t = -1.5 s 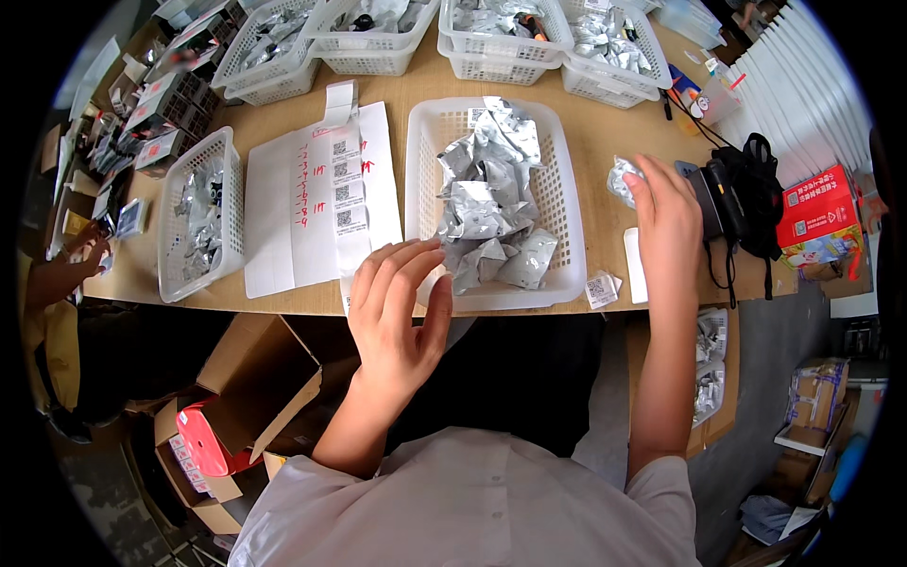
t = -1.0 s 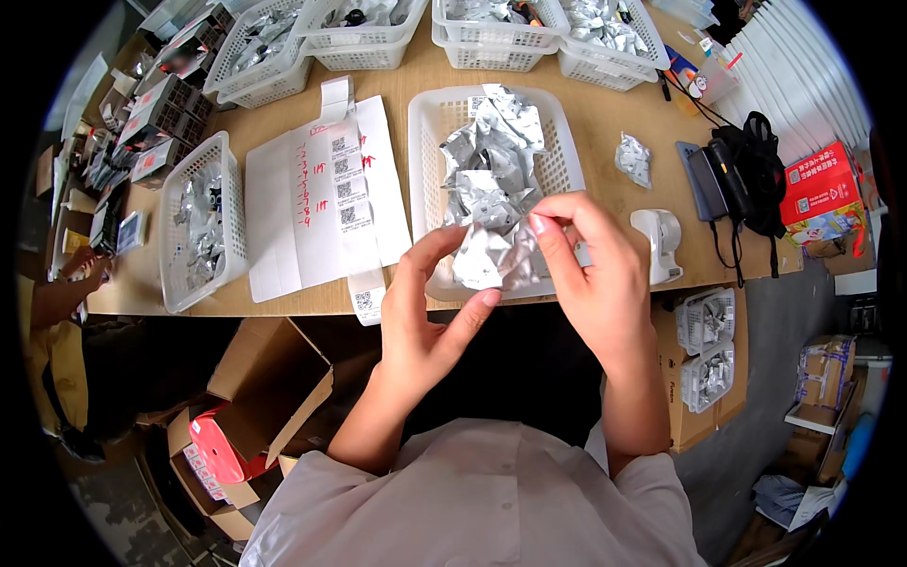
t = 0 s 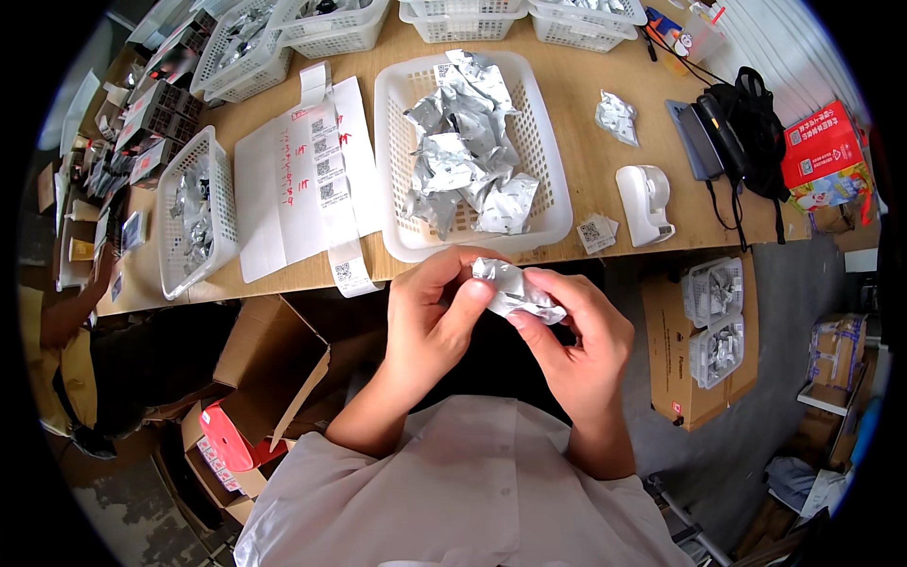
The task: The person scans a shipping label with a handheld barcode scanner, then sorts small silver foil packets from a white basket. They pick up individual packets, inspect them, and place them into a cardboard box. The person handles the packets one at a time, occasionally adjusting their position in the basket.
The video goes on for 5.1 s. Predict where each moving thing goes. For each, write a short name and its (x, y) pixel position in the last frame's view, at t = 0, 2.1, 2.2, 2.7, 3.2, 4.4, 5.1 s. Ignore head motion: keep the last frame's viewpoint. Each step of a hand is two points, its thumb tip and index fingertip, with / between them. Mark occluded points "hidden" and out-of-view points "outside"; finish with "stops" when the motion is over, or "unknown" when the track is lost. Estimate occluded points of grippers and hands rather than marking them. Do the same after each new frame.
crumpled silver foil packet: (516, 291) (485, 365) (484, 362) (477, 344) (490, 345) (497, 363) (502, 342)
left hand: (492, 279)/(494, 258) (449, 417)/(516, 344) (451, 421)/(514, 346) (458, 339)/(489, 331) (488, 338)/(496, 330) (496, 362)/(515, 336) (484, 313)/(495, 333)
right hand: (510, 315)/(529, 270) (525, 369)/(537, 360) (525, 367)/(536, 357) (509, 366)/(526, 358) (521, 367)/(557, 346) (526, 377)/(550, 369) (541, 351)/(551, 345)

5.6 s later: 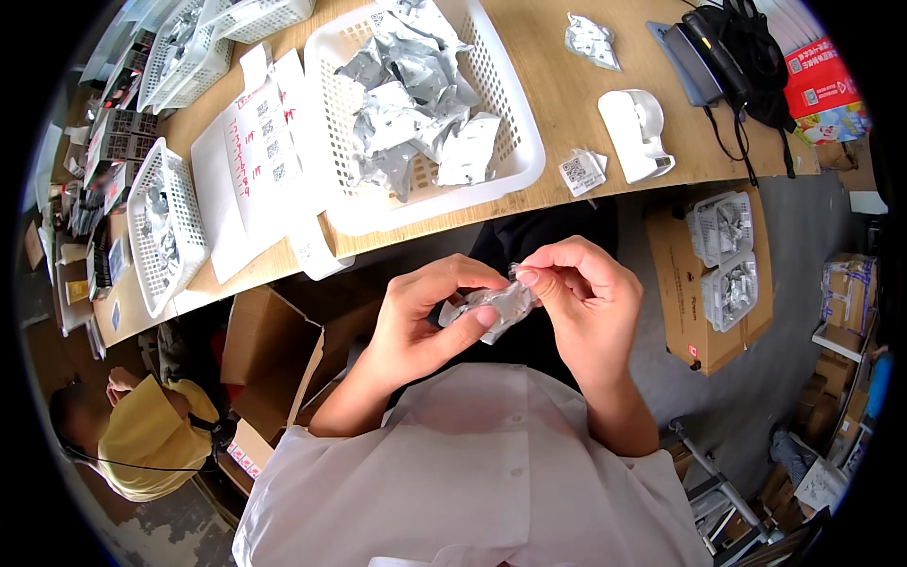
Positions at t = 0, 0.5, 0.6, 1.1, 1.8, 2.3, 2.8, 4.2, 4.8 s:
crumpled silver foil packet: (492, 308) (527, 356) (533, 359) (464, 323) (474, 295) (482, 293) (480, 374) (454, 333) (445, 334)
left hand: (485, 316)/(497, 282) (525, 305)/(543, 324) (518, 294)/(535, 311) (441, 308)/(454, 313) (474, 323)/(459, 266) (508, 356)/(473, 297) (493, 379)/(502, 353) (473, 338)/(465, 303) (468, 360)/(438, 329)
right hand: (518, 266)/(527, 264) (577, 286)/(591, 298) (645, 293)/(655, 313) (585, 178)/(592, 168) (580, 182)/(587, 164) (505, 322)/(520, 281) (500, 375)/(522, 363) (463, 336)/(484, 314) (463, 366)/(489, 342)

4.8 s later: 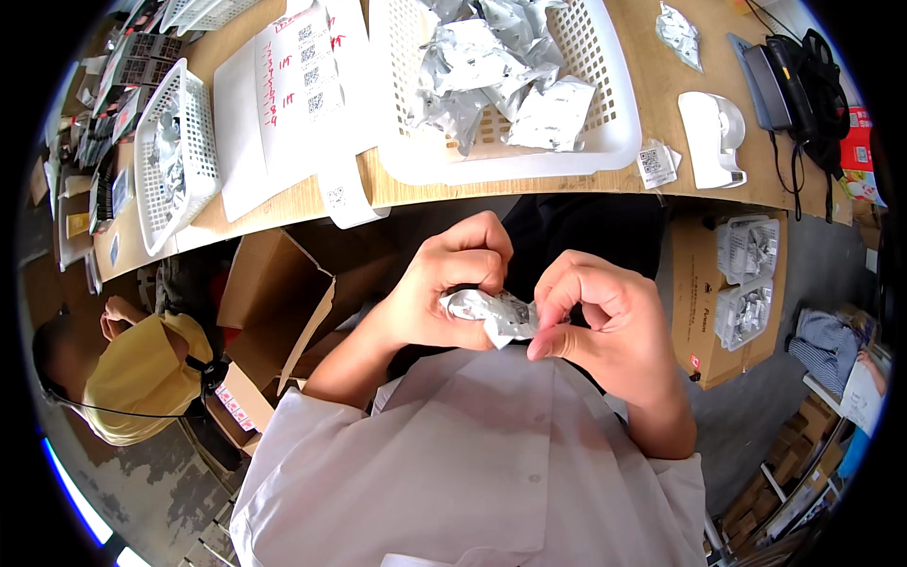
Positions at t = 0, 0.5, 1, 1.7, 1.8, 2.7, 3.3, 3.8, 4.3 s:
crumpled silver foil packet: (493, 313) (514, 295) (532, 294) (498, 289) (498, 294) (521, 287) (528, 307) (533, 298) (534, 291)
translucent inner plastic bag: hidden hidden hidden hidden hidden hidden (534, 313) (559, 297) (558, 275)
left hand: (511, 344)/(483, 306) (530, 321)/(528, 279) (514, 246)/(519, 270) (474, 236)/(483, 261) (475, 240)/(483, 264) (514, 365)/(517, 246) (519, 309)/(543, 233) (524, 302)/(538, 250) (531, 303)/(535, 253)
right hand: (512, 354)/(543, 331) (537, 296)/(553, 276) (562, 265)/(571, 261) (657, 167)/(666, 159) (656, 166)/(669, 152) (557, 295)/(569, 270) (574, 328)/(563, 301) (603, 272)/(609, 268) (594, 263)/(602, 247)

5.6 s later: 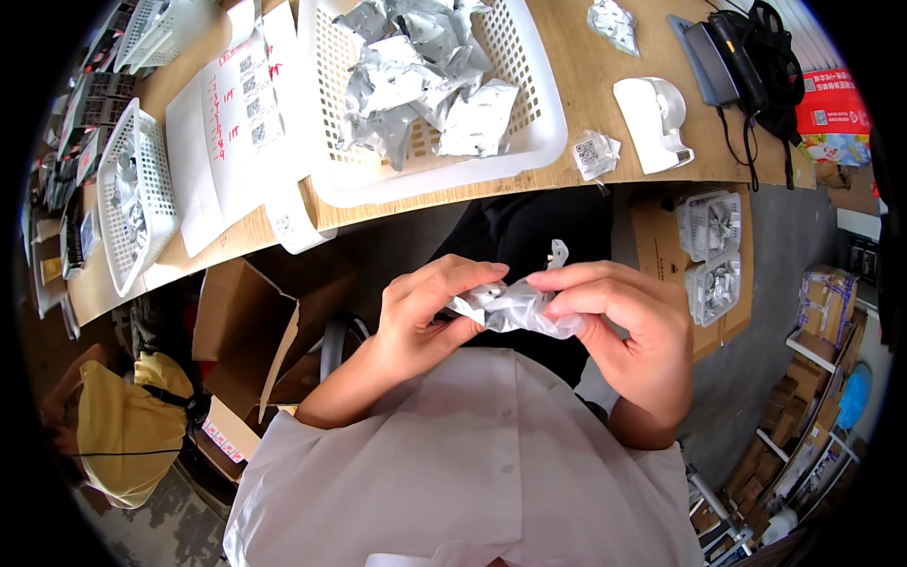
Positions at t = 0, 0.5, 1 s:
translucent inner plastic bag: (544, 309) (550, 319) (532, 335)
left hand: (490, 314)/(495, 270) (484, 316)/(498, 273) (511, 345)/(508, 282)
right hand: (566, 306)/(557, 295) (549, 327)/(559, 310) (540, 340)/(534, 323)

